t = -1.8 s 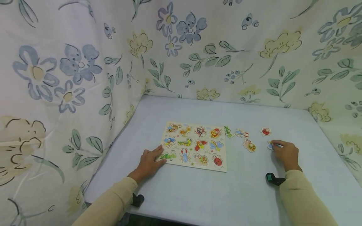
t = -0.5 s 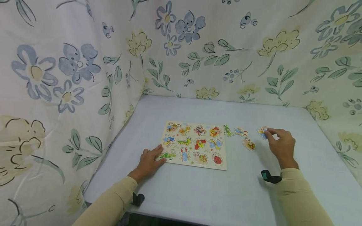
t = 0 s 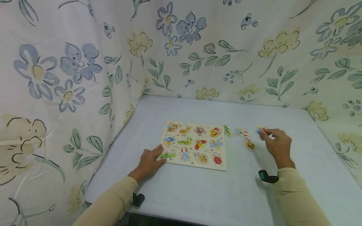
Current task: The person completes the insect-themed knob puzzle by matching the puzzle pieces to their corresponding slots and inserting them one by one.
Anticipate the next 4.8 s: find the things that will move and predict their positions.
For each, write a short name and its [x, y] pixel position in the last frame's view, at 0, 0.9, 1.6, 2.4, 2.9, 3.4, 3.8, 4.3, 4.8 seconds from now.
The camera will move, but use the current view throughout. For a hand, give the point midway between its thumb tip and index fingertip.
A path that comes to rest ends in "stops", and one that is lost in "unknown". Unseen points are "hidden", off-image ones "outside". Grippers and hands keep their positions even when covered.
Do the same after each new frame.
blue winged insect puzzle piece: [260, 131] [249, 135] [233, 134] [216, 140] [213, 143] stops
right hand: [263, 132] [253, 133] [234, 134] [216, 139] [213, 142] [213, 144] [213, 144] [221, 137] [230, 128]

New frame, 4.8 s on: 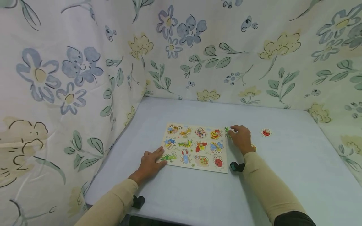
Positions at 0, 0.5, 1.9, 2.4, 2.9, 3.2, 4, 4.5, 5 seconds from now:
green grasshopper puzzle piece: [228, 132] [227, 132] [213, 132] [197, 136] [179, 143] [173, 148] [164, 157] stops
right hand: [230, 130] [228, 132] [216, 132] [200, 136] [182, 144] [174, 148] [165, 156] stops

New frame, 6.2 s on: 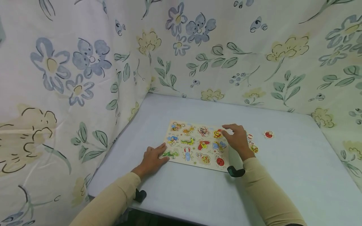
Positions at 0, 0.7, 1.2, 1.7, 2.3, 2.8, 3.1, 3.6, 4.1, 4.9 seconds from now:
blue stag beetle puzzle piece: [249, 136] [249, 136] [249, 136] [244, 134] [244, 134] [243, 131] [238, 130] [221, 133] [201, 141] [187, 151]
right hand: [223, 129] [242, 129] [244, 131] [246, 132] [244, 134] [243, 130] [239, 129] [222, 133] [201, 142] [186, 151]

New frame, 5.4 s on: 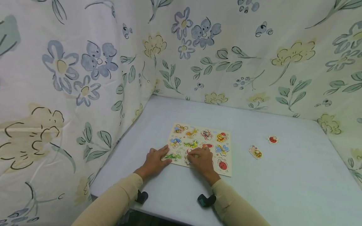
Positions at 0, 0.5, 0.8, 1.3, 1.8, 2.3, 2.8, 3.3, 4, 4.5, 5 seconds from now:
yellow snail puzzle piece: [256, 152] [256, 152] [256, 152] [256, 152] [256, 152] [256, 152] [256, 152] [257, 151] [257, 148] [253, 143] [244, 139]
right hand: [187, 156] [187, 156] [187, 156] [192, 150] [221, 141] [246, 143] [259, 146] [259, 151] [260, 149] [256, 143] [247, 139]

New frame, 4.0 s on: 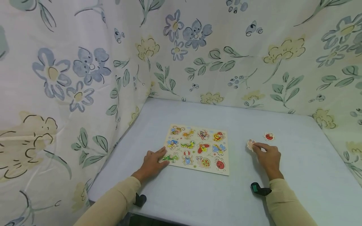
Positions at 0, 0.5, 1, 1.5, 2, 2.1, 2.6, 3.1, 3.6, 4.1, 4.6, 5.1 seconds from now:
yellow snail puzzle piece: [252, 146] [248, 141] [238, 137] [224, 139] [209, 147] [207, 148] [202, 156] [201, 161] stops
right hand: [256, 146] [252, 141] [242, 137] [227, 139] [212, 147] [209, 149] [203, 158] [202, 162] [202, 163] [202, 163] [212, 155] [249, 132]

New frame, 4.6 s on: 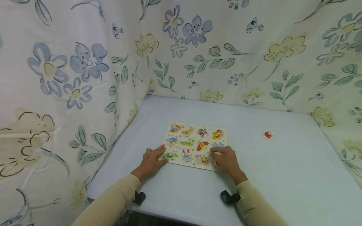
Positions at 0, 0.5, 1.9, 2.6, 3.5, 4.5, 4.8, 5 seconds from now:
red ladybug puzzle piece: [268, 134] [268, 134] [267, 134] [266, 132] [260, 136] [260, 132] [257, 130] [253, 132]
right hand: [211, 153] [248, 131] [270, 131] [270, 130] [262, 134] [264, 131] [261, 129] [256, 131]

